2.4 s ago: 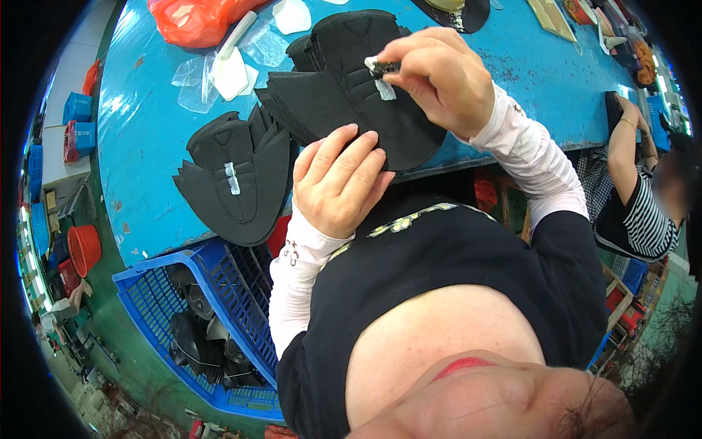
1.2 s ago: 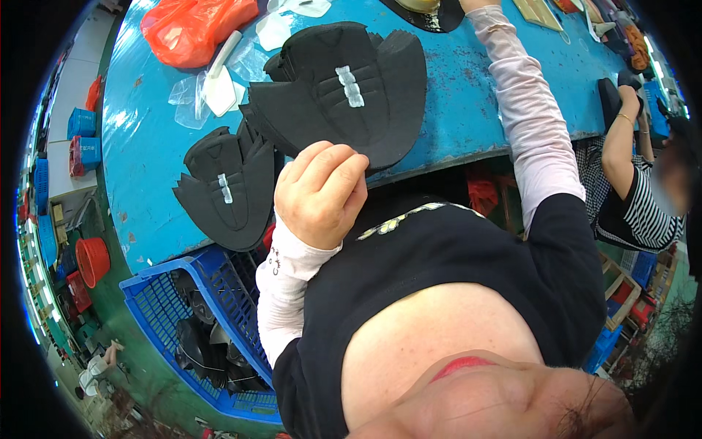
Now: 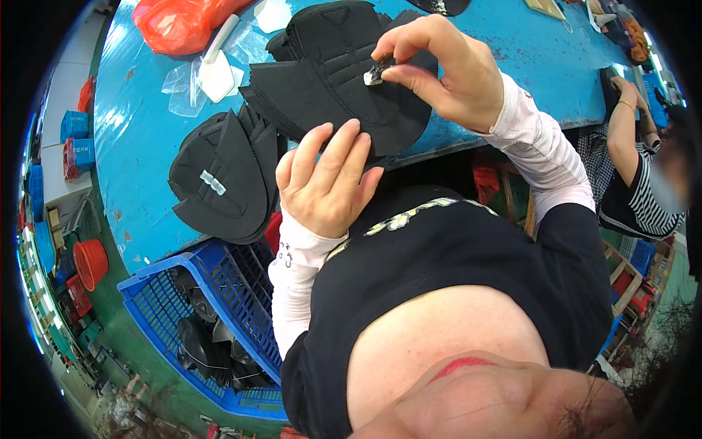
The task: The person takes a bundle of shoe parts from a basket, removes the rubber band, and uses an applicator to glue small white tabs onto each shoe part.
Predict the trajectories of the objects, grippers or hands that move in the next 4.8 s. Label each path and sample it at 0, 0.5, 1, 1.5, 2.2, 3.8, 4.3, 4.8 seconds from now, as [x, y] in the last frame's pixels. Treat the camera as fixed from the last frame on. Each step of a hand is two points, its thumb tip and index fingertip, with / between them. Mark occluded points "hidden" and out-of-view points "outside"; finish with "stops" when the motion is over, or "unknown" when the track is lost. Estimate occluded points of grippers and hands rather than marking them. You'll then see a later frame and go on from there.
metal clip glue applicator with white tip: [380, 70] [367, 70] [359, 38] [370, 67] outside outside outside outside
black fabric shoe upper: [351, 86] [351, 86] [351, 86] [351, 86] [353, 79] [214, 177] [206, 182] [201, 184]
left hand: [365, 167]/[361, 139] [362, 160]/[366, 136] [359, 162]/[367, 137] [362, 160]/[366, 138] [378, 162]/[379, 137] [232, 226]/[224, 215] [221, 224]/[214, 215] [219, 220]/[212, 213]
right hand: [393, 71]/[395, 48] [378, 73]/[382, 64] [369, 49]/[380, 38] [379, 76]/[388, 67] outside outside outside outside

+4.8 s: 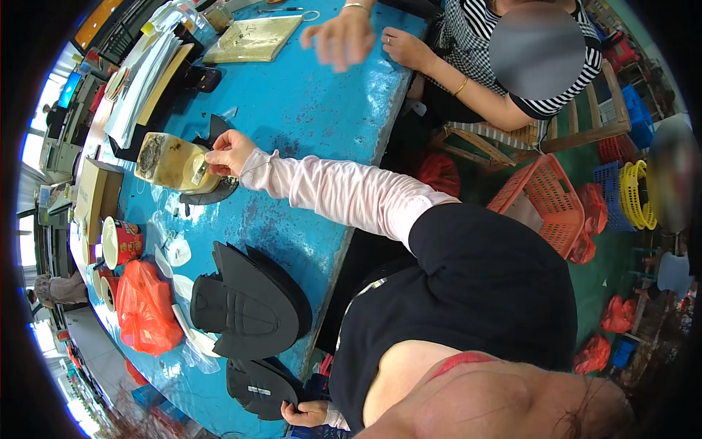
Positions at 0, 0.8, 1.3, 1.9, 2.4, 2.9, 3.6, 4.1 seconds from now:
metal clip glue applicator with white tip: [203, 169] [219, 157] [223, 262] [238, 315] [243, 319] [217, 311] [241, 313] [226, 291]
black fabric shoe upper: [246, 309] [246, 309] [246, 309] [246, 309] [246, 309] [246, 309] [246, 309] [263, 384]
left hand: [292, 400]/[284, 399] [300, 397]/[289, 398] [305, 320]/[284, 321] [306, 320]/[288, 321] [307, 320]/[289, 321] [308, 319]/[290, 321] [299, 331]/[283, 326] [302, 409]/[290, 407]
right hand: [207, 157]/[216, 148] [218, 135]/[223, 134] [211, 240]/[203, 222] [245, 308]/[229, 309] [248, 308]/[239, 316] [225, 302]/[218, 310] [256, 305]/[242, 306] [220, 272]/[207, 257]

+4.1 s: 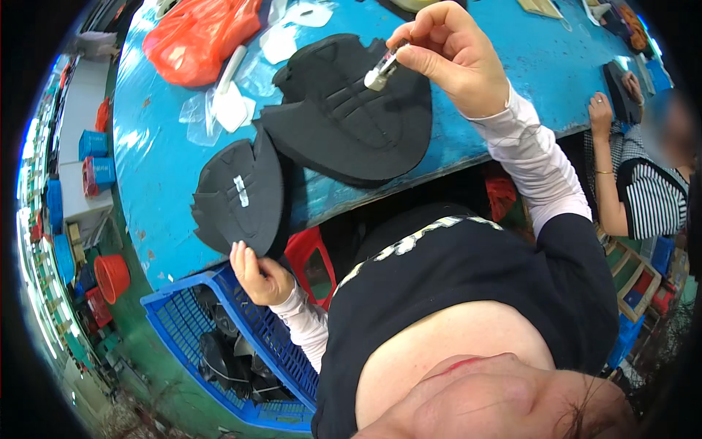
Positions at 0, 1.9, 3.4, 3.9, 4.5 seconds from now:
metal clip glue applicator with white tip: [385, 67] [365, 101] [472, 56] [426, 49] [406, 65]
black fabric shoe upper: [351, 112] [351, 112] [306, 137] [232, 205] [230, 211]
left hand: [251, 259]/[247, 247] [377, 181]/[375, 162] [267, 209]/[265, 200] [264, 257]/[261, 251] [376, 174]/[377, 159]
right hand: [409, 50]/[424, 28] [378, 109]/[377, 100] [502, 57]/[505, 48] [453, 37]/[462, 30] [420, 64]/[440, 44]

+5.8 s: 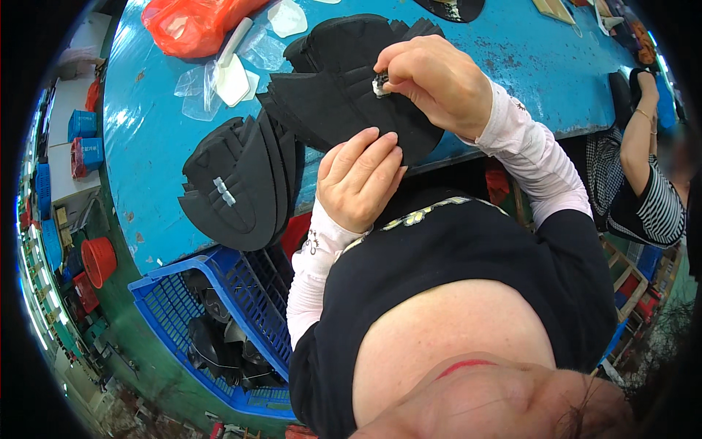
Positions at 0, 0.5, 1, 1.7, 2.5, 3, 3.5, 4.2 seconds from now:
metal clip glue applicator with white tip: [381, 83] [379, 49] [376, 70] [411, 63] [397, 62] [463, 49] outside hidden
black fabric shoe upper: [360, 93] [360, 93] [360, 93] [360, 93] [360, 93] [222, 175] [225, 192] [225, 192]
left hand: [392, 166]/[395, 151] [394, 166]/[397, 154] [395, 165]/[396, 153] [394, 161]/[396, 150] [393, 161]/[396, 148] [234, 231]/[233, 218] [351, 186]/[341, 167] [376, 169]/[377, 150]
right hand: [392, 84]/[394, 77] [388, 60]/[401, 55] [387, 82]/[392, 76] [428, 70]/[449, 57] [414, 69]/[426, 52] [500, 54]/[520, 41] outside outside

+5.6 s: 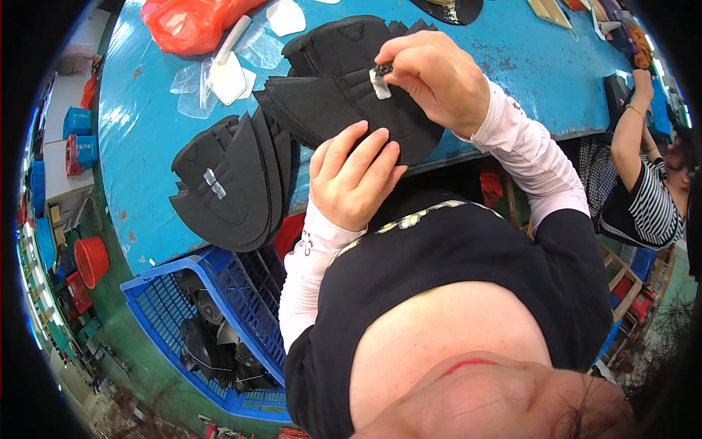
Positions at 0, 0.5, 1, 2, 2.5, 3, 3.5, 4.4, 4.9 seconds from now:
metal clip glue applicator with white tip: [382, 70] [375, 69] [409, 83] [424, 58] [399, 72] [390, 85] [372, 69] [411, 70] [399, 56]
black fabric shoe upper: [360, 97] [360, 97] [360, 97] [355, 101] [226, 190] [226, 190] [226, 190] [226, 190] hidden
black fabric shoe upper: hidden hidden hidden hidden [363, 92] [363, 92] [363, 92] [363, 92] [239, 187]
left hand: [393, 165]/[393, 147] [392, 167]/[392, 149] [383, 158]/[396, 144] [337, 176]/[346, 154] [324, 205]/[312, 179] [382, 166]/[386, 146] [383, 165]/[387, 147] [379, 160]/[383, 144] [252, 246]/[247, 230]
right hand: [392, 76]/[398, 71] [386, 78]/[389, 71] [423, 91]/[441, 73] [447, 69]/[477, 47] [418, 68]/[422, 49] [400, 86]/[404, 66] [380, 71]/[387, 67] [430, 72]/[448, 50] [426, 47]/[419, 32]

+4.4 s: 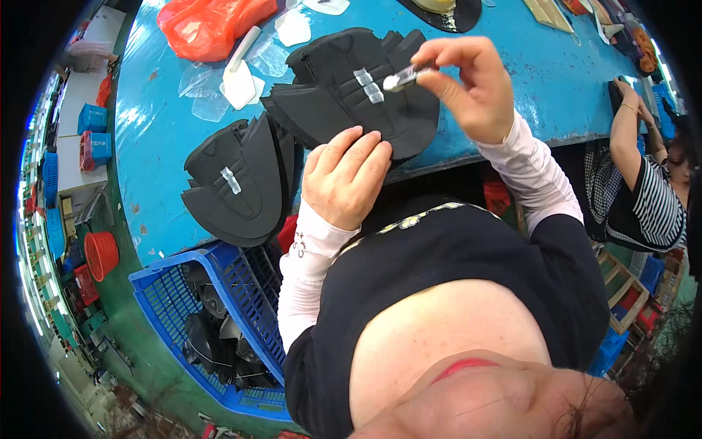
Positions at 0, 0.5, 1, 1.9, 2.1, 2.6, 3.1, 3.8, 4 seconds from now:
metal clip glue applicator with white tip: [404, 77] [394, 64] [379, 97] [365, 61] [363, 71] [399, 102] outside hidden hidden
black fabric shoe upper: [360, 97] [247, 185] [249, 185] [249, 185] [249, 185] [249, 185] [249, 185] hidden hidden
black fabric shoe upper: hidden [361, 98] [361, 98] [361, 98] [361, 98] [361, 98] [369, 98] [243, 181] [244, 183]
left hand: [377, 163]/[380, 147] [257, 241]/[253, 226] [379, 168]/[381, 148] [380, 168]/[379, 150] [380, 168]/[379, 150] [387, 167]/[385, 146] [360, 167]/[370, 154] [261, 235]/[254, 218] [297, 222]/[293, 194]
right hand: [421, 79]/[438, 56] [419, 55]/[411, 41] [387, 95]/[381, 88] [379, 69]/[377, 61] [382, 78]/[377, 73] [419, 102]/[418, 93] outside outside outside

